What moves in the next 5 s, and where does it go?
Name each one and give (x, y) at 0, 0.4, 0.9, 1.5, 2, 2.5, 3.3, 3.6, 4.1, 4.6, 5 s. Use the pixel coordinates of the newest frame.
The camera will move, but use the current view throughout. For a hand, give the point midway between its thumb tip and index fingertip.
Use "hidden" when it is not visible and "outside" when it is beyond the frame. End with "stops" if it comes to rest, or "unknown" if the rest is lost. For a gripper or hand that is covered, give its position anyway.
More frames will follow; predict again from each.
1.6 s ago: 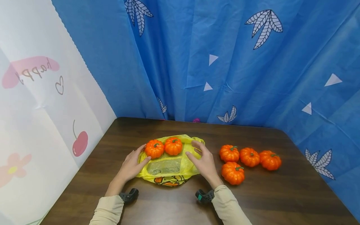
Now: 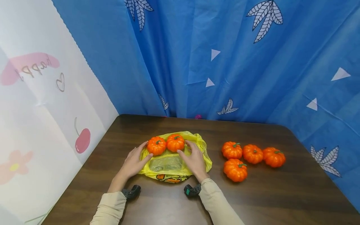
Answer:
small orange pumpkin: (175, 143) (175, 143) (176, 144) (177, 145) (178, 144) (180, 144) (184, 148) (185, 148) (187, 147) (188, 146) (191, 147)
right hand: (181, 146) (180, 146) (180, 147) (180, 147) (182, 147) (184, 149) (189, 153) (190, 153) (193, 152) (193, 152) (197, 152)

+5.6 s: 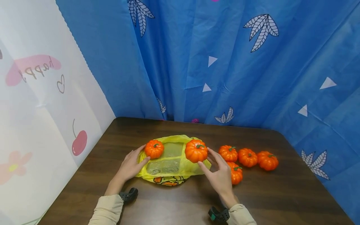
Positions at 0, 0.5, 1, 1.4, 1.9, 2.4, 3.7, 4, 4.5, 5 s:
small orange pumpkin: (196, 151) (207, 151) (212, 153) (215, 153) (218, 153) (223, 153) (245, 160) (251, 162) (256, 163) (256, 165)
right hand: (203, 157) (215, 157) (219, 159) (223, 159) (227, 159) (232, 159) (255, 167) (261, 170) (265, 171) (264, 172)

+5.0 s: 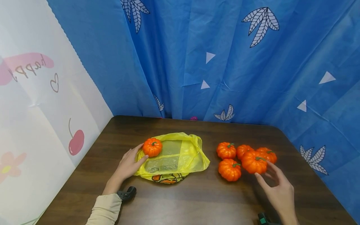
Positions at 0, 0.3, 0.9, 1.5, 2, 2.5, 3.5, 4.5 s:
small orange pumpkin: (254, 162) (254, 163) (253, 168) (251, 171) (252, 171) (251, 172) (249, 174) (249, 174)
right hand: (263, 169) (262, 171) (261, 174) (260, 177) (260, 177) (260, 177) (262, 171) (258, 160)

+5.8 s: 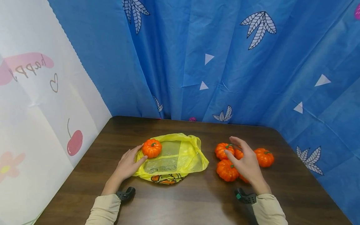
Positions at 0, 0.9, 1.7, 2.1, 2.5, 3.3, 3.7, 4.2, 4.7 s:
right hand: (229, 145) (208, 144) (194, 143) (187, 144) (180, 146) (170, 147) (167, 149) (166, 151) (164, 152)

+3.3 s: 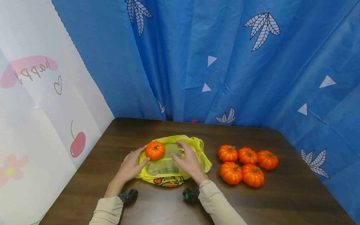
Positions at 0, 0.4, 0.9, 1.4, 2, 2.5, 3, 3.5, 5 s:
right hand: (173, 149) (169, 151) (168, 153) (166, 154) (165, 155) stops

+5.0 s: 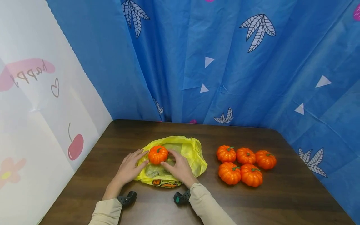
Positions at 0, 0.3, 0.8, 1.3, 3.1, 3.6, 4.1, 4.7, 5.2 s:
small orange pumpkin: (158, 155) (159, 155) (159, 155) (160, 154) (173, 151) (183, 152) (194, 150) (206, 150) (218, 152)
right hand: (163, 157) (163, 157) (164, 157) (165, 157) (179, 157) (190, 157) (202, 156) (215, 155) (227, 157)

